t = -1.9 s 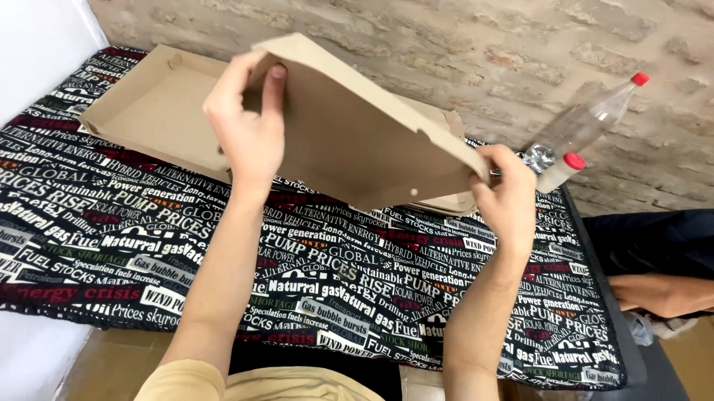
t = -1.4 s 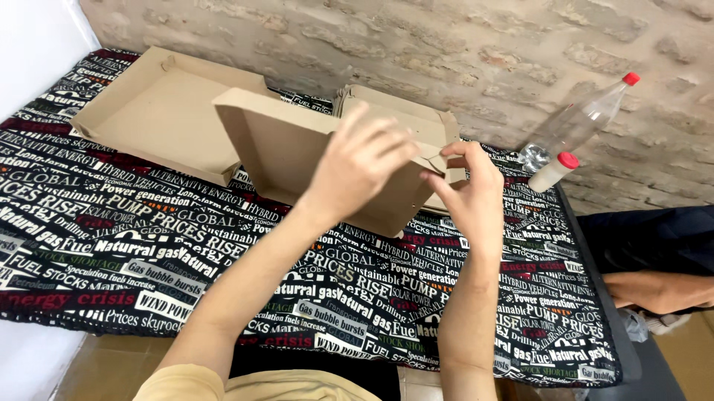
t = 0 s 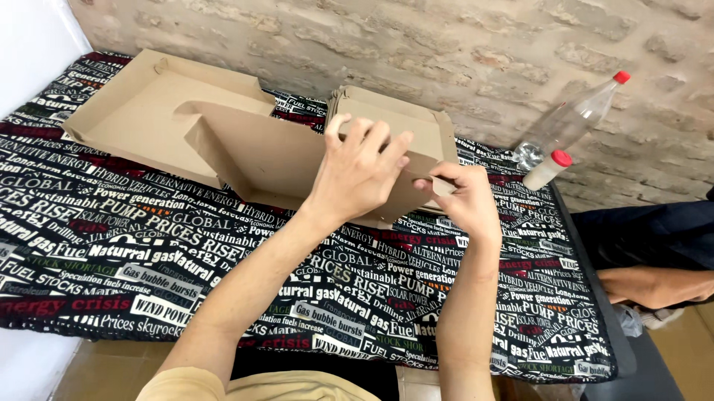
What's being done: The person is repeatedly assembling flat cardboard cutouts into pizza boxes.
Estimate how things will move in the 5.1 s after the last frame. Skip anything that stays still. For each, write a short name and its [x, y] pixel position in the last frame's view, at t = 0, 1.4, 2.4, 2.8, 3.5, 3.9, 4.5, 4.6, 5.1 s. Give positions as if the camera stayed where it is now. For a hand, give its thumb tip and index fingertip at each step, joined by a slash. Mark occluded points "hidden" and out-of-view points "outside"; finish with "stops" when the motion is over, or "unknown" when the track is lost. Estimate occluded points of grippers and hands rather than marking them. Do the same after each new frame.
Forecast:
brown cardboard pizza box half: [312, 162] [424, 163] [395, 146] [331, 152] stops
brown cardboard pizza box half: [162, 115] [162, 115] [162, 115] [162, 115] [189, 141] [248, 151] [247, 177] [246, 178] [261, 192]
left hand: [403, 155]/[411, 134] [358, 143]/[326, 118] [336, 165]/[337, 154] [282, 163]/[269, 134] [303, 161]/[306, 153] [360, 187]/[365, 162] [353, 144]/[368, 136] [357, 147]/[371, 137] [368, 159]/[371, 153]
right hand: [418, 182]/[426, 185] [440, 202]/[443, 197] [389, 199]/[409, 183] [379, 197]/[393, 176] [319, 167]/[324, 136] [367, 151]/[380, 135] [381, 153]/[393, 146] [376, 147]/[389, 143] [405, 146]/[395, 146]

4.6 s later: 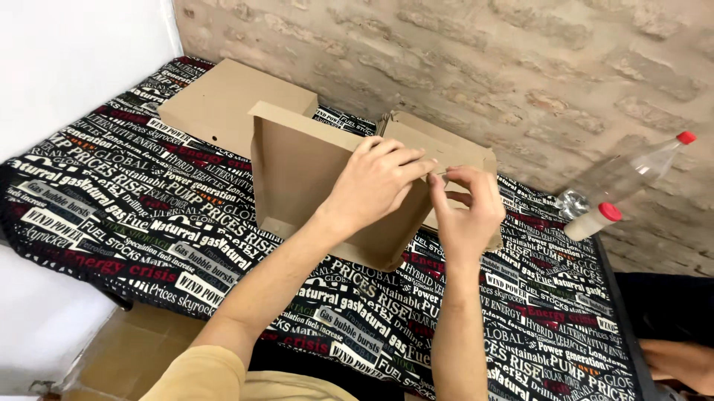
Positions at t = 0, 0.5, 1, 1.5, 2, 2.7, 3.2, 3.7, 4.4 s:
brown cardboard pizza box half: [329, 187] [341, 200] [357, 185] [358, 147] [373, 163] [367, 177] [316, 171] [320, 168] [299, 158]
left hand: [415, 174]/[430, 166] [425, 186]/[428, 181] [380, 140]/[408, 134] [279, 76]/[284, 70] [293, 98]/[277, 39] [318, 127]/[324, 54] [403, 171]/[421, 164] [411, 181]/[422, 174] [372, 140]/[371, 135]
right hand: [434, 176]/[447, 174] [463, 178]/[453, 177] [431, 218]/[434, 202] [459, 178]/[479, 155] [439, 201]/[446, 207] [467, 197]/[468, 176] [418, 177]/[430, 167] [437, 177]/[440, 176] [376, 225]/[371, 220]

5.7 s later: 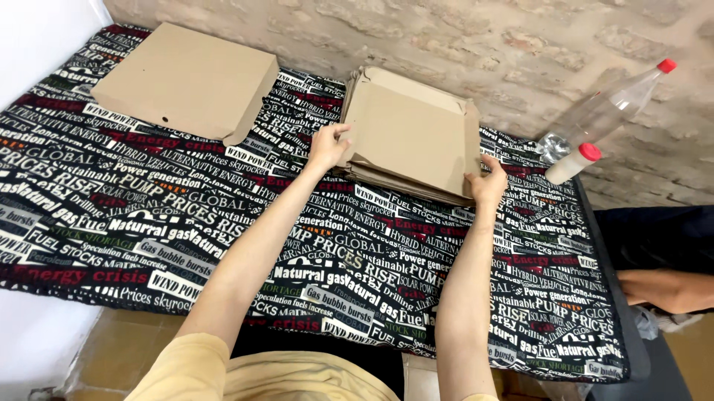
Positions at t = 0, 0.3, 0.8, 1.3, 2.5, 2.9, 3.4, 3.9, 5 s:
brown cardboard pizza box half: [411, 131] [411, 121] [337, 87] stops
brown cardboard pizza box lid with hole: [187, 80] [187, 80] [187, 80] [187, 80] [181, 68] [175, 59] [167, 31] [264, 10] [298, 127]
left hand: [353, 141]/[352, 126] [360, 146]/[355, 127] [353, 143]/[349, 125] [294, 119]/[280, 97] [178, 98]/[138, 92] [178, 92]/[131, 60] [162, 27]/[168, 19] outside [203, 51]/outside
right hand: [467, 172]/[483, 153] [424, 164]/[453, 144] [395, 175]/[433, 151] [398, 170]/[429, 141] [309, 198]/[307, 172] [309, 197]/[306, 172] [308, 196]/[305, 170] [352, 126]/[395, 83] [407, 125]/[409, 98]

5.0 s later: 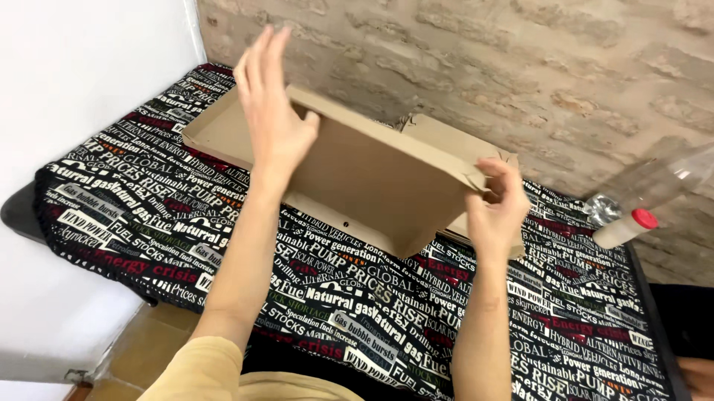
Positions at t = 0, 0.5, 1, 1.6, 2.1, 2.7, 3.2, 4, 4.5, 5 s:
brown cardboard pizza box lid with hole: [368, 173] [340, 168] [339, 167] [342, 146] [311, 158] [307, 167] [310, 167] [300, 165] [374, 134] [452, 163]
left hand: [313, 110]/[300, 40] [424, 175]/[441, 162] [418, 176]/[434, 165] [263, 69]/[271, 71] [388, 155]/[410, 147] [395, 183]/[417, 161] [408, 186]/[415, 176] [349, 131]/[322, 125] [288, 66]/[287, 86] [391, 157]/[382, 130]
right hand: [473, 184]/[479, 162] [441, 175]/[456, 168] [454, 179]/[452, 179] [443, 193]/[448, 168] [419, 185]/[427, 166] [406, 180]/[418, 173] [426, 183]/[428, 181] [400, 206]/[399, 200] [451, 183]/[455, 189] [508, 199]/[515, 199]

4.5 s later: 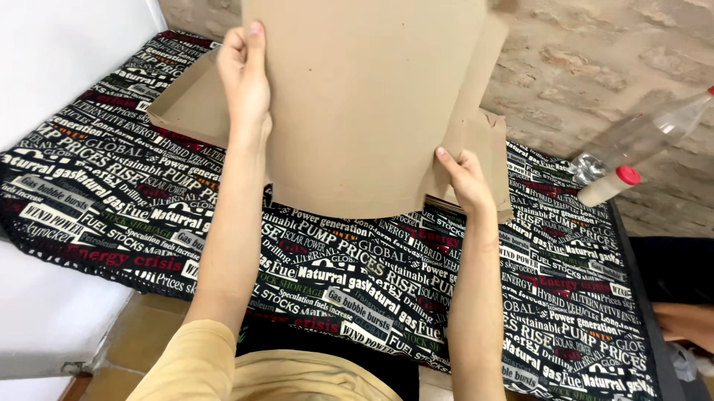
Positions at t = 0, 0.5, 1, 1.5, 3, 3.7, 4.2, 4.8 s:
brown cardboard pizza box lid with hole: [357, 100] [440, 127] [439, 143] [444, 145] stops
brown cardboard pizza box half: [195, 102] [195, 102] [195, 102] [195, 102] [278, 140] [273, 164] [266, 168] [309, 136]
left hand: [255, 25]/[256, 49] [376, 125]/[365, 95] [374, 145]/[373, 121] [378, 150]/[381, 145] [390, 213]/[393, 172] [378, 145]/[392, 130] [404, 154]/[398, 139] [207, 47]/outside
right hand: [440, 149]/[444, 155] [497, 162]/[504, 161] [497, 189]/[517, 176] [424, 175]/[459, 165] [396, 157]/[409, 135] [407, 144]/[422, 134] [428, 142]/[428, 145] [440, 152]/[435, 133]

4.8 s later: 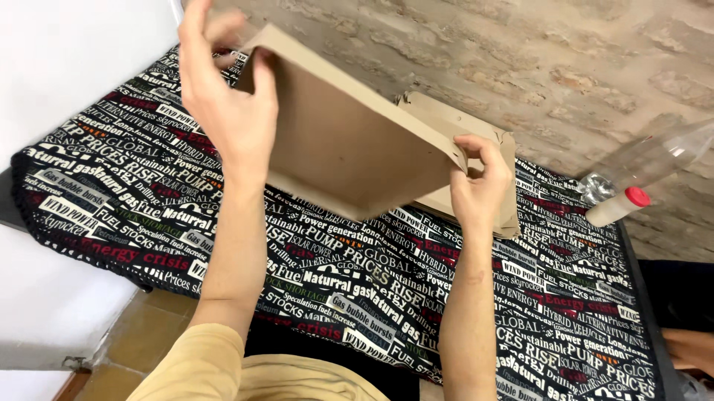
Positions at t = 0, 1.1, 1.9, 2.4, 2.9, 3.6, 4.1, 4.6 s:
brown cardboard pizza box half: [346, 134] [301, 147] [344, 130] [307, 146] [310, 148] [344, 147] [331, 154] [303, 145]
left hand: [255, 54]/[214, 4] [389, 151]/[397, 143] [273, 46]/[270, 47] [382, 136]/[403, 124] [395, 148]/[412, 137] [335, 92]/[363, 83] [322, 111]/[359, 77] [393, 142]/[412, 134]
right hand: [455, 159]/[452, 141] [418, 151]/[420, 149] [461, 150]/[468, 137] [414, 152]/[426, 139] [422, 147]/[428, 144] [424, 168]/[430, 151] [429, 154]/[435, 136] [409, 151]/[421, 140]

